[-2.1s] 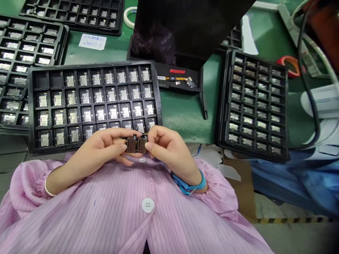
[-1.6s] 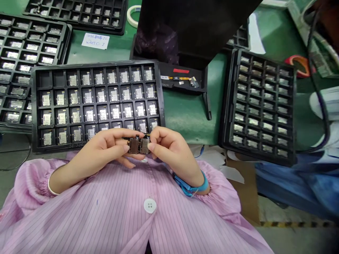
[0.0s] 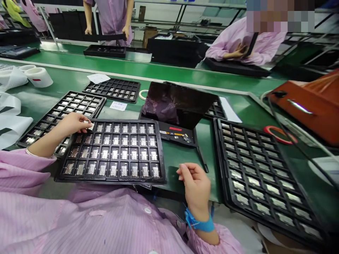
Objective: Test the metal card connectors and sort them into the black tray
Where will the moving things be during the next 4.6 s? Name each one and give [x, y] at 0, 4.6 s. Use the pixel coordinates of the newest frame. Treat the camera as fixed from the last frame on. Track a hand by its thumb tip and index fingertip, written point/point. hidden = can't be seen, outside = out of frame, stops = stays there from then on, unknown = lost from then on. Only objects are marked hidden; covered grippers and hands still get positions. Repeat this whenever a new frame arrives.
metal card connector: [91, 127] [122, 122]
left hand: [97, 128]/[92, 125] [71, 155]/[67, 153]
right hand: [181, 164]/[181, 168] [170, 170]/[174, 160]

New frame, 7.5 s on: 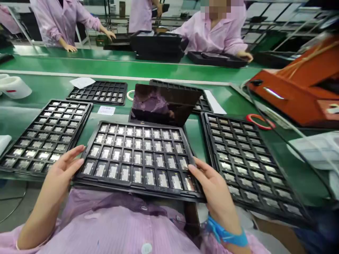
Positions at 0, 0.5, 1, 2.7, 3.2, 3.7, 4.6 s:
black tray of connectors: [139, 157] [147, 112] [131, 152] [131, 150] stops
blue marker pen: hidden hidden hidden hidden hidden outside [177, 233]
blue pen cap: hidden hidden hidden hidden hidden [159, 249] [139, 217]
right hand: [188, 164]/[187, 157] [255, 139]/[219, 126] [179, 167]/[182, 155] [173, 231]/[174, 228] [175, 235]/[177, 231] outside [145, 228]/[145, 213]

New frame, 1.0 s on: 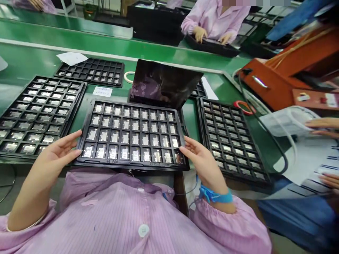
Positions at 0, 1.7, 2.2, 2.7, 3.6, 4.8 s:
blue marker pen: hidden hidden hidden [203, 226] [184, 199] [186, 210]
blue pen cap: hidden hidden hidden [169, 212] [148, 189] [144, 203]
right hand: [179, 146]/[181, 136] [164, 201]/[165, 198] [167, 203]/[168, 201] [242, 252]/[238, 238] [157, 197]/[154, 185] [154, 202]/[155, 210]

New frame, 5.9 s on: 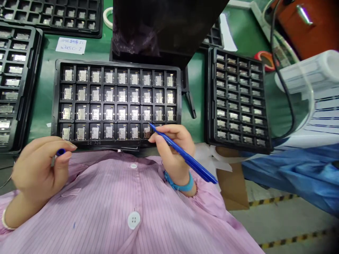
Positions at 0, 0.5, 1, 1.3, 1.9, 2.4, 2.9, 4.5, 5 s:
blue marker pen: [183, 154] [168, 145] [188, 146] [185, 146] [201, 150] [214, 167] [213, 183] [222, 155] [218, 153]
blue pen cap: [60, 152] [108, 154] [107, 154] [107, 155] [106, 156] [107, 155] [132, 157] [124, 159] [124, 158]
left hand: [71, 149]/[74, 148] [111, 155]/[112, 151] [112, 153]/[112, 149] [111, 152]/[112, 149] [110, 153]/[112, 150] [112, 151]/[117, 145] [129, 156]/[139, 149] [118, 153]/[130, 147] unknown
right hand: [157, 135]/[159, 129] [145, 131]/[145, 132] [158, 132]/[160, 131] [158, 132]/[161, 134] [172, 133]/[175, 132] [173, 147]/[176, 143] [179, 161]/[184, 158] [186, 136]/[188, 133] [188, 133]/[187, 134]

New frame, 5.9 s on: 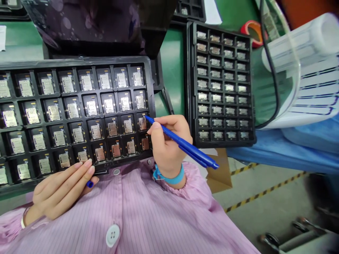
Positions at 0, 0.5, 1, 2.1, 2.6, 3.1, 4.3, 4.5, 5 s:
blue marker pen: [182, 143] [189, 133] [168, 133] [167, 101] [192, 76] [175, 60] [137, 57] [135, 58] [111, 54]
left hand: [86, 172]/[92, 173] [88, 173]/[93, 172] [91, 172]/[93, 171] [89, 176]/[93, 170] [89, 176]/[93, 170] [87, 177]/[93, 171] [90, 177]/[94, 170] stops
right hand: [156, 123]/[155, 123] [155, 118]/[154, 119] [141, 120]/[139, 126] [138, 94]/[138, 100] [149, 75]/[149, 80] [149, 64]/[148, 69] [109, 62]/[110, 70] [110, 63]/[111, 71] [88, 64]/[85, 68]

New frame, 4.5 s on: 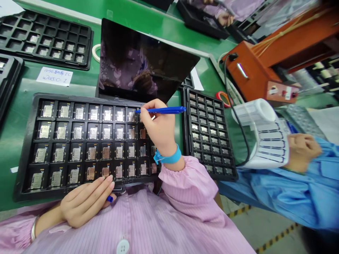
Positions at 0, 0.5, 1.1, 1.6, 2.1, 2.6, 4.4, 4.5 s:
blue marker pen: [161, 111] [149, 108] [182, 146] [178, 233] [162, 220] [134, 218] [131, 100] [130, 100]
blue pen cap: [110, 199] [110, 199] [110, 198] [98, 186] [106, 211] [104, 251] [22, 186] [21, 186]
left hand: [108, 193]/[113, 186] [109, 194]/[113, 185] [108, 196]/[113, 186] [99, 187]/[105, 176] [102, 218]/[108, 212] outside [29, 183]/[32, 184] [30, 182]/[32, 182]
right hand: [143, 109]/[144, 114] [131, 108]/[130, 111] [147, 134]/[145, 131] [128, 204]/[123, 205] [113, 232]/[105, 231] outside [116, 103]/[116, 106] [116, 103]/[116, 106]

